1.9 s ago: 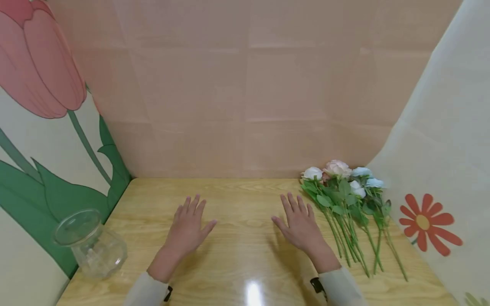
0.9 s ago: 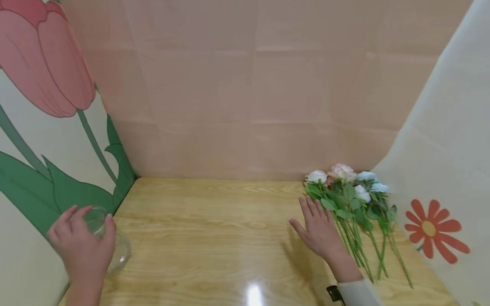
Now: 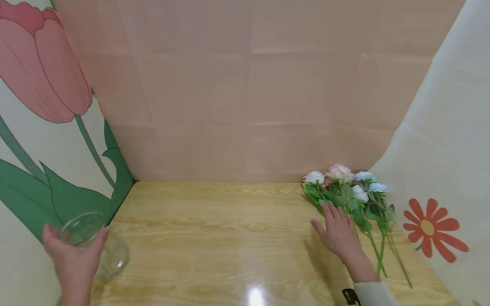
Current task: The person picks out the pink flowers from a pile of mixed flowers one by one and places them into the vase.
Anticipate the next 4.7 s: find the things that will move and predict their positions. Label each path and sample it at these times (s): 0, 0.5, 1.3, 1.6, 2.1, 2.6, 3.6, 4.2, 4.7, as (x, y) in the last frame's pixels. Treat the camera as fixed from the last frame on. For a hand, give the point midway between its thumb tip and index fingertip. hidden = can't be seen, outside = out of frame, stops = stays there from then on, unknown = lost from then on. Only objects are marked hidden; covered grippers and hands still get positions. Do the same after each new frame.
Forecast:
clear glass vase: (96, 246) (95, 246) (97, 245) (98, 246) (102, 246) (108, 245) (115, 245) (121, 244) (127, 243)
pale pink rose: (353, 207) (353, 207) (352, 208) (352, 208) (352, 210) (349, 208) (320, 210) (305, 213) (298, 217)
left hand: (88, 225) (94, 232) (105, 233) (105, 234) (110, 233) (116, 231) (127, 230) (133, 229) (139, 229)
right hand: (329, 211) (345, 216) (362, 222) (362, 225) (364, 228) (361, 221) (333, 220) (319, 224) (312, 228)

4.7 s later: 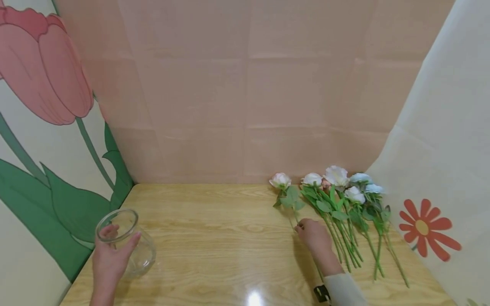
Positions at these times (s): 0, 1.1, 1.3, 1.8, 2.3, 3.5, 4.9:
clear glass vase: (127, 242) (141, 242) (143, 241) (148, 242) (152, 242) (165, 242) (179, 245)
white rose: (326, 214) (326, 214) (326, 214) (326, 214) (326, 214) (328, 215) (316, 210)
left hand: (138, 229) (152, 228) (154, 229) (162, 229) (165, 229) (179, 229) (194, 231)
right hand: (309, 228) (305, 229) (308, 227) (323, 225) (338, 221) (346, 231) (328, 223)

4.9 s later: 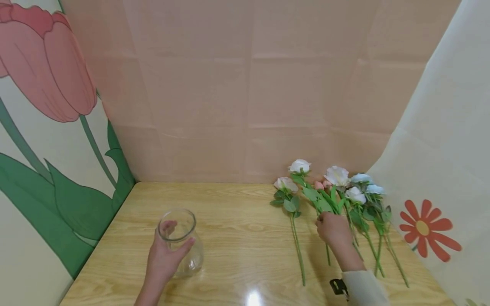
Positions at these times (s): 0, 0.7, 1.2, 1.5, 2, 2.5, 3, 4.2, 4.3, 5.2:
clear glass vase: (181, 243) (189, 244) (197, 245) (199, 246) (200, 248) (208, 250) (214, 251) (225, 252) (225, 253) (230, 255)
white rose: (318, 210) (301, 212) (294, 214) (291, 215) (282, 217) stops
left hand: (197, 230) (206, 231) (214, 232) (216, 234) (217, 234) (225, 236) (231, 239) (242, 241) (242, 241) (246, 242)
right hand: (329, 222) (315, 225) (309, 227) (303, 229) (299, 231) (306, 225) (325, 223) (344, 230) stops

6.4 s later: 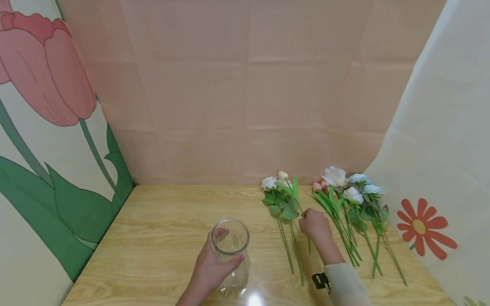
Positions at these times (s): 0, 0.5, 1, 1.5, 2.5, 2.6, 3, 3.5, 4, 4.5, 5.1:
cream tulip: (300, 208) (294, 211) (290, 213) stops
right hand: (316, 218) (311, 225) (307, 228) (304, 224) (313, 222) (315, 222) (324, 222) (338, 222) (348, 228) (354, 230) (357, 234)

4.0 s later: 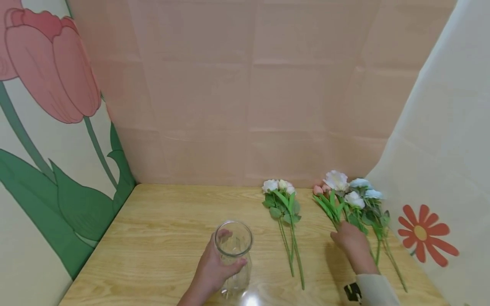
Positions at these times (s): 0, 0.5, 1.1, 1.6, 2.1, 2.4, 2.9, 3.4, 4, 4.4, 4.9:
pink tulip: hidden (342, 217) (343, 217) (342, 217) (342, 216) (341, 214) (342, 209) (338, 201) (328, 196) (324, 193) (323, 188)
right hand: (349, 232) (355, 234) (358, 238) (358, 237) (359, 235) (359, 233) (358, 225) (356, 221) (344, 220) (339, 218) (334, 215)

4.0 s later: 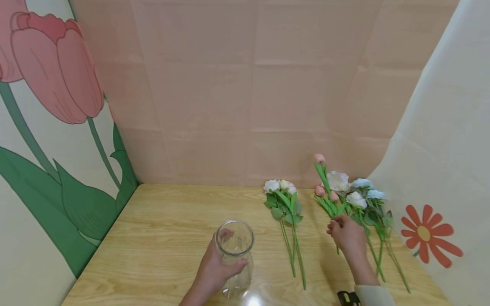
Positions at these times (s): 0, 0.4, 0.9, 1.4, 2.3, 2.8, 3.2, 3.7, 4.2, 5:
pink tulip: (330, 196) (326, 193) (324, 188) (323, 183) (318, 178) (315, 176) (313, 175) (305, 172) (296, 169) (277, 170)
right hand: (346, 220) (341, 218) (336, 215) (331, 211) (320, 209) (313, 208) (309, 208) (299, 208) (287, 207) (270, 208)

